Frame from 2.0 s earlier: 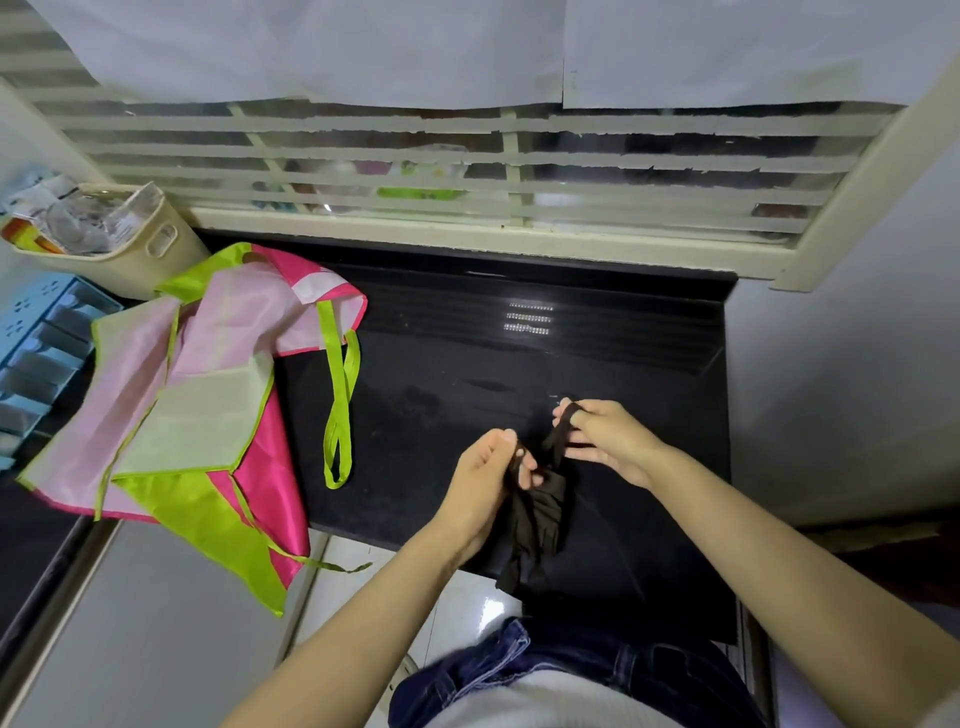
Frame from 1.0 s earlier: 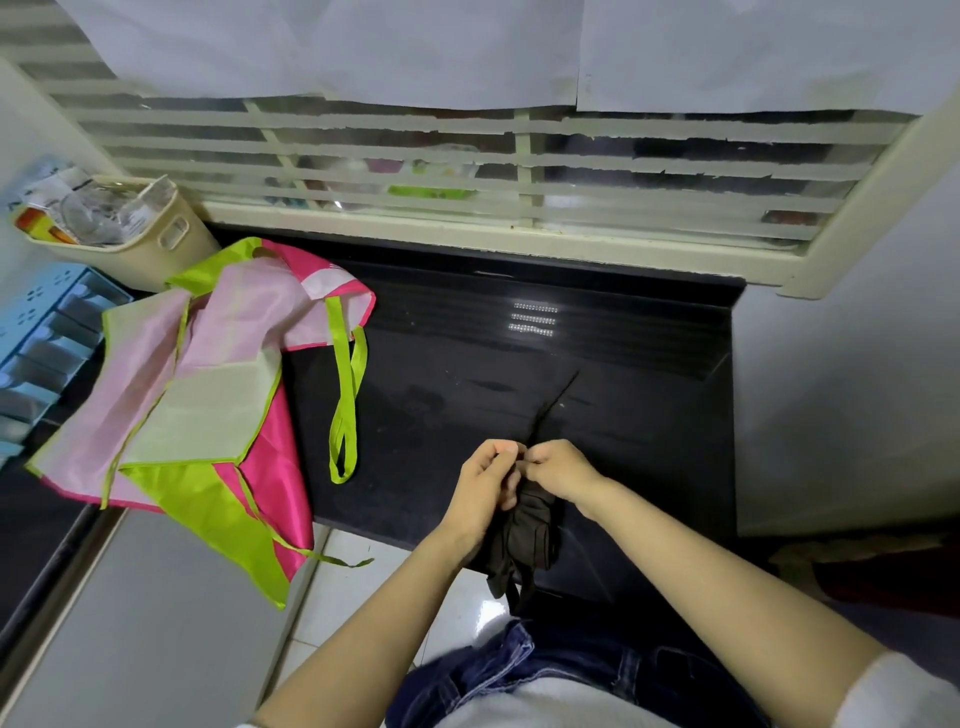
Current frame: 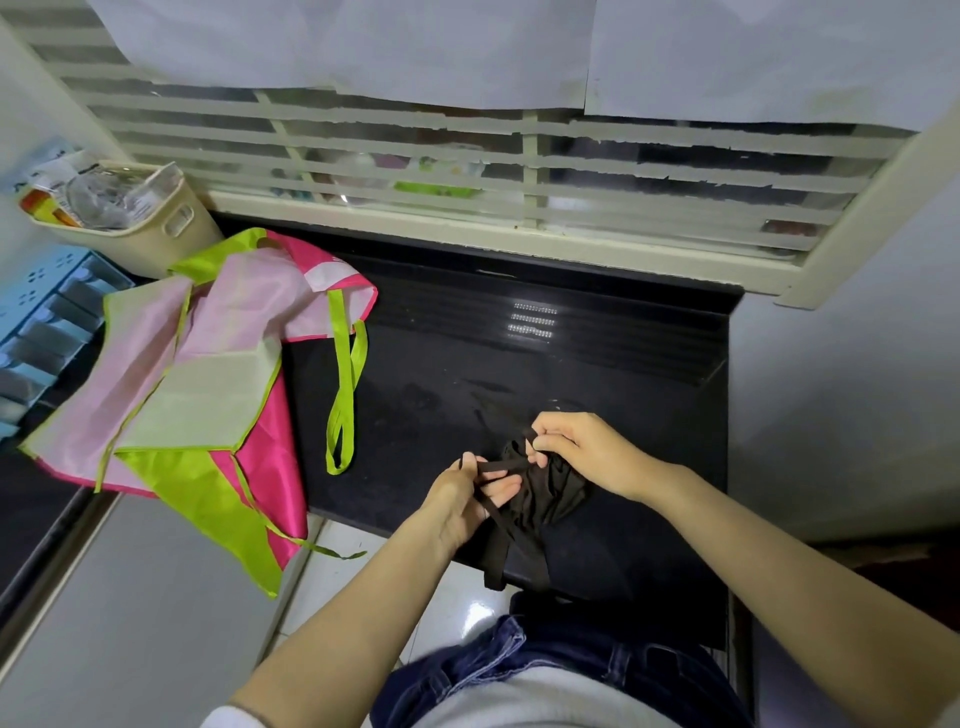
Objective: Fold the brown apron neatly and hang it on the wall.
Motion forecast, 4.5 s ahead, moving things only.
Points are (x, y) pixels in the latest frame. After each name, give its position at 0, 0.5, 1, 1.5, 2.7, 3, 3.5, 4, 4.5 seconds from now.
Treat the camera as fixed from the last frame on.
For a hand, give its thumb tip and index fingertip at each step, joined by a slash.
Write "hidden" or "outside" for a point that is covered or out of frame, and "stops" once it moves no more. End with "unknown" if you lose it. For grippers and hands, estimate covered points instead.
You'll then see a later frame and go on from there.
brown apron: (542, 491) (532, 520) (526, 502) (527, 495) (510, 464) (497, 472) (469, 492) (429, 506) (320, 424)
left hand: (471, 453)/(491, 463) (525, 422)/(521, 436) (498, 429)/(515, 428) (521, 452)/(525, 451) (491, 433)/(482, 446) (464, 459)/(457, 471) (453, 459)/(426, 483) (415, 453)/(402, 474) (273, 409)/(292, 408)
right hand: (534, 438)/(540, 462) (527, 463)/(546, 487) (521, 443)/(511, 456) (524, 457)/(516, 448) (506, 423)/(510, 426) (516, 419)/(520, 423) (489, 422)/(496, 428) (415, 464)/(422, 416) (323, 414)/(334, 360)

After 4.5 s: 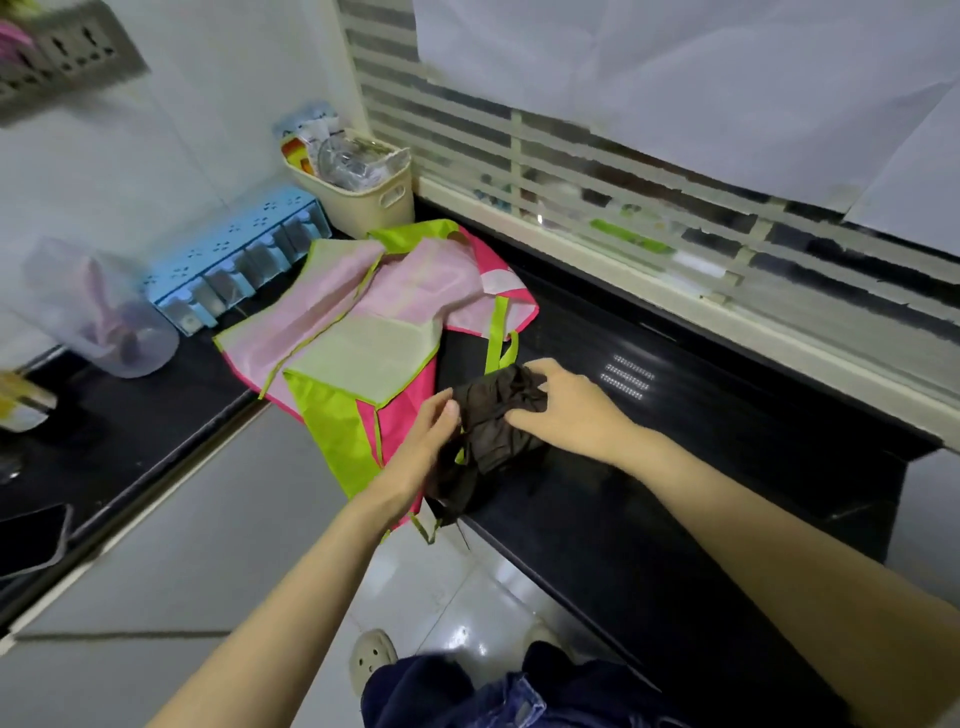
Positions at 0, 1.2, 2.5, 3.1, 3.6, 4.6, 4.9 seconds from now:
brown apron: (492, 420) (108, 354) outside outside outside outside outside
left hand: (467, 393)/(466, 395) outside/(6, 60) unknown
right hand: (503, 414)/(518, 367) (14, 183)/(53, 144) unknown

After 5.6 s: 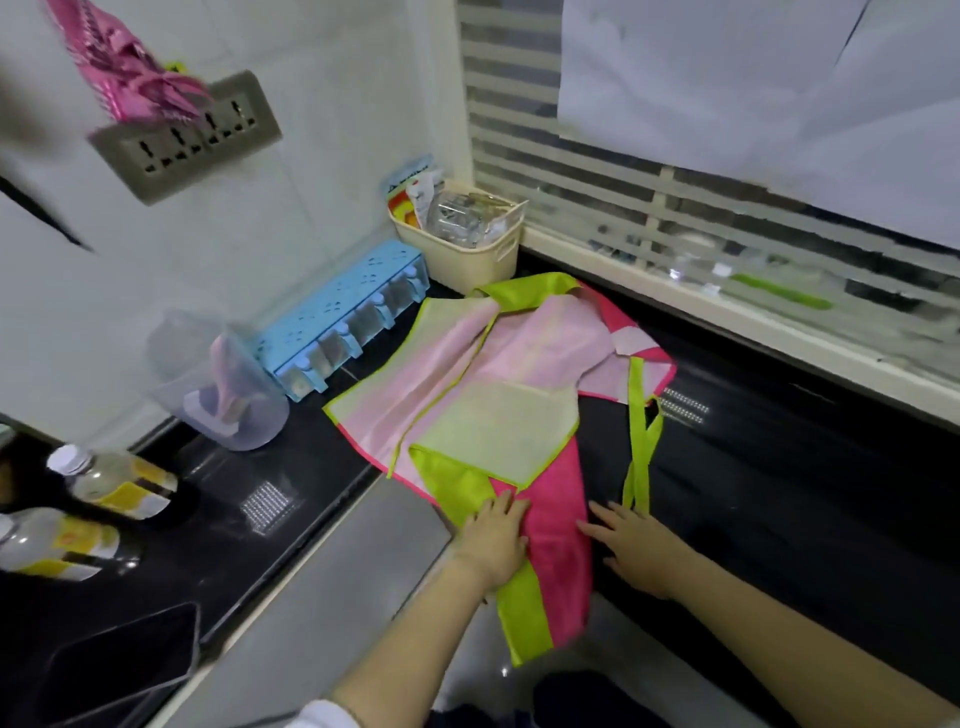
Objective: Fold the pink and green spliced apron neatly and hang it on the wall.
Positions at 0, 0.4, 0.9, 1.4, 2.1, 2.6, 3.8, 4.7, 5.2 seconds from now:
pink and green apron: (495, 405) (516, 410) (534, 415) (569, 425) (657, 482) (627, 557) outside outside (705, 397)
left hand: (525, 531)/(527, 491) (572, 532)/(568, 507) (577, 517)/(557, 443) (624, 531)/(591, 489) (650, 540)/(651, 534) (564, 695)/(591, 631) outside (442, 665)/(467, 692) (561, 247)/(649, 101)
right hand: (601, 553)/(574, 511) (623, 465)/(590, 438) (609, 454)/(598, 463) (705, 462)/(667, 460) (734, 509)/(746, 520) (667, 620)/(671, 591) outside/(626, 680) (770, 693)/(820, 674) outside

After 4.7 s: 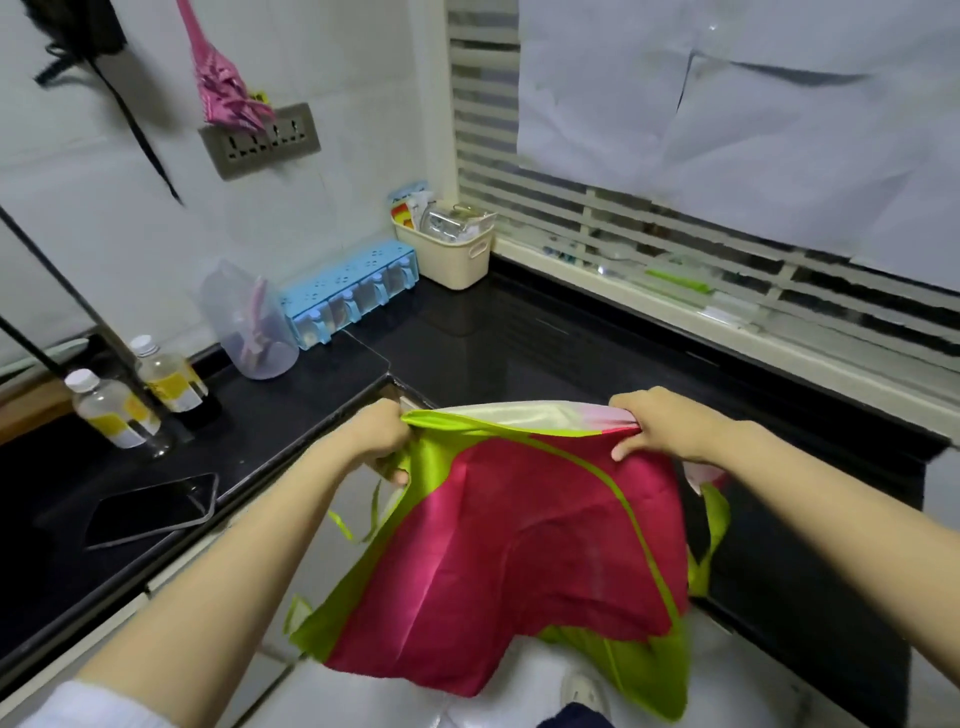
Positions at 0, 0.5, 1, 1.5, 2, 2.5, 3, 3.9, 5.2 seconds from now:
pink and green apron: (518, 533) (599, 285) (624, 248) (572, 368) (582, 423) (581, 426) (616, 429) (614, 417) (658, 424)
left hand: (404, 433)/(419, 447) (480, 169)/(518, 103) (482, 191)/(504, 158) (501, 403)/(504, 406) (532, 525)/(552, 494) (610, 501)/(612, 472) (612, 473)/(610, 456) (643, 450)/(651, 425) (698, 357)/(702, 356)
right hand: (607, 456)/(628, 430) (761, 133)/(731, 98) (748, 158)/(708, 134) (670, 457)/(665, 420) (698, 538)/(693, 503) (726, 490)/(715, 463) (820, 506)/(820, 502) (801, 429)/(807, 438) (835, 385)/(820, 376)

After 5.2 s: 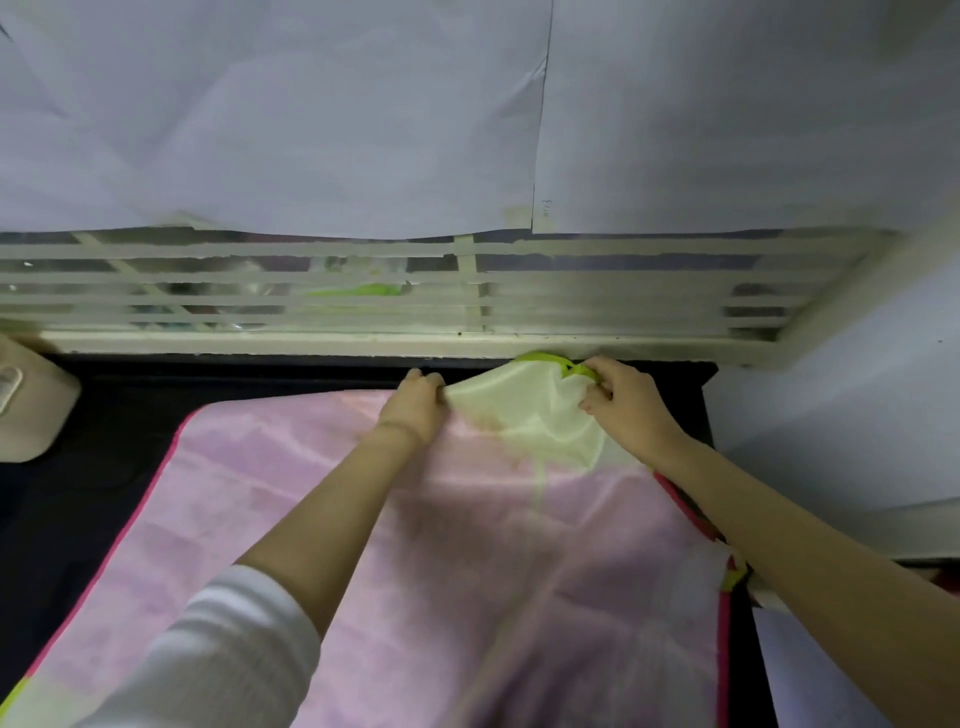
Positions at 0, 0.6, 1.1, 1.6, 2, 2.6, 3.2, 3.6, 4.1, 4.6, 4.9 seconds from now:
pink and green apron: (420, 563) (373, 659) (399, 663) (411, 615) (427, 577) (435, 612) (430, 636) (400, 643) (429, 592) (441, 564) (443, 579)
left hand: (432, 400)/(439, 384) (368, 585)/(397, 568) (371, 636)/(400, 594) (447, 595)/(450, 521) (464, 511)/(476, 484) (383, 454)/(384, 449) (279, 700)/(284, 654) outside/(262, 693) (425, 659)/(402, 588) (458, 617)/(439, 552) (519, 678)/(505, 614)
right hand: (592, 387)/(572, 376) (580, 621)/(557, 633) (536, 611)/(514, 575) (563, 464)/(564, 455) (523, 492)/(525, 479) (567, 470)/(571, 457) (486, 727)/(456, 699) outside/(423, 700) (551, 577)/(518, 511) (534, 648)/(548, 615) (581, 605)/(569, 580)

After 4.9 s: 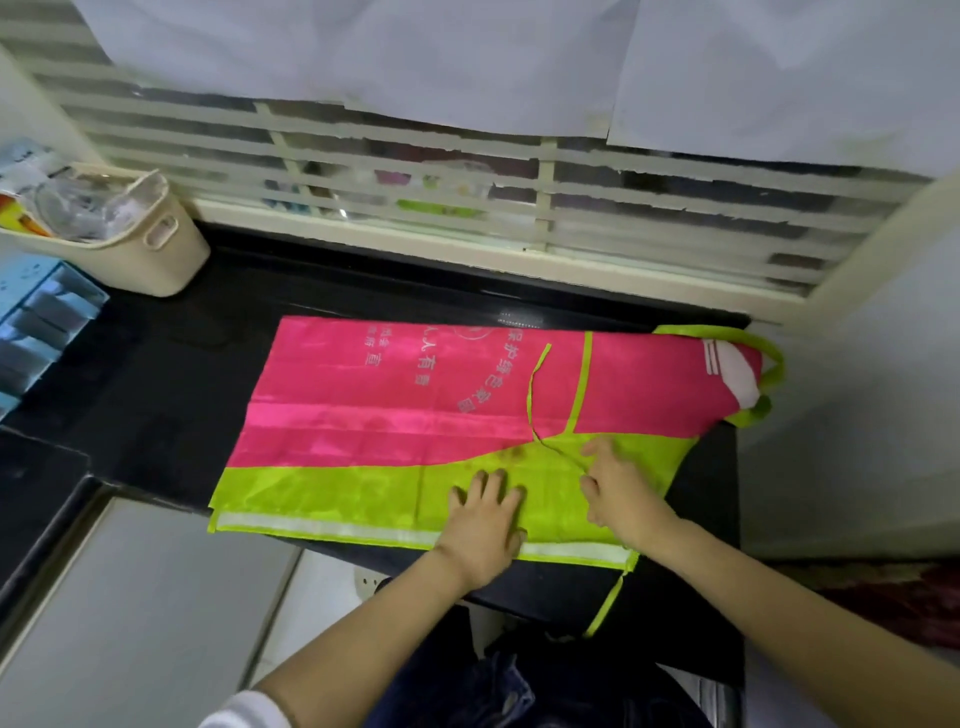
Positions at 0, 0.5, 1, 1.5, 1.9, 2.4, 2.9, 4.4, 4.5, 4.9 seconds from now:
pink and green apron: (473, 435) (473, 440) (466, 450) (459, 451) (464, 443) (469, 437) (467, 448) (478, 491) (481, 498) (493, 527)
left hand: (520, 527)/(518, 481) (523, 543)/(549, 505) (542, 545)/(561, 512) (508, 541)/(532, 497) (449, 528)/(447, 490) (434, 505)/(447, 499) (430, 546)/(454, 544) (389, 610)/(447, 536) (388, 615)/(450, 548) (359, 631)/(415, 588)
right hand: (585, 476)/(579, 455) (627, 552)/(636, 535) (635, 604)/(635, 598) (602, 687)/(595, 642) (609, 555)/(600, 521) (626, 529)/(609, 516) (627, 564)/(609, 556) (594, 640)/(552, 560) (599, 645)/(562, 569) (624, 676)/(591, 636)

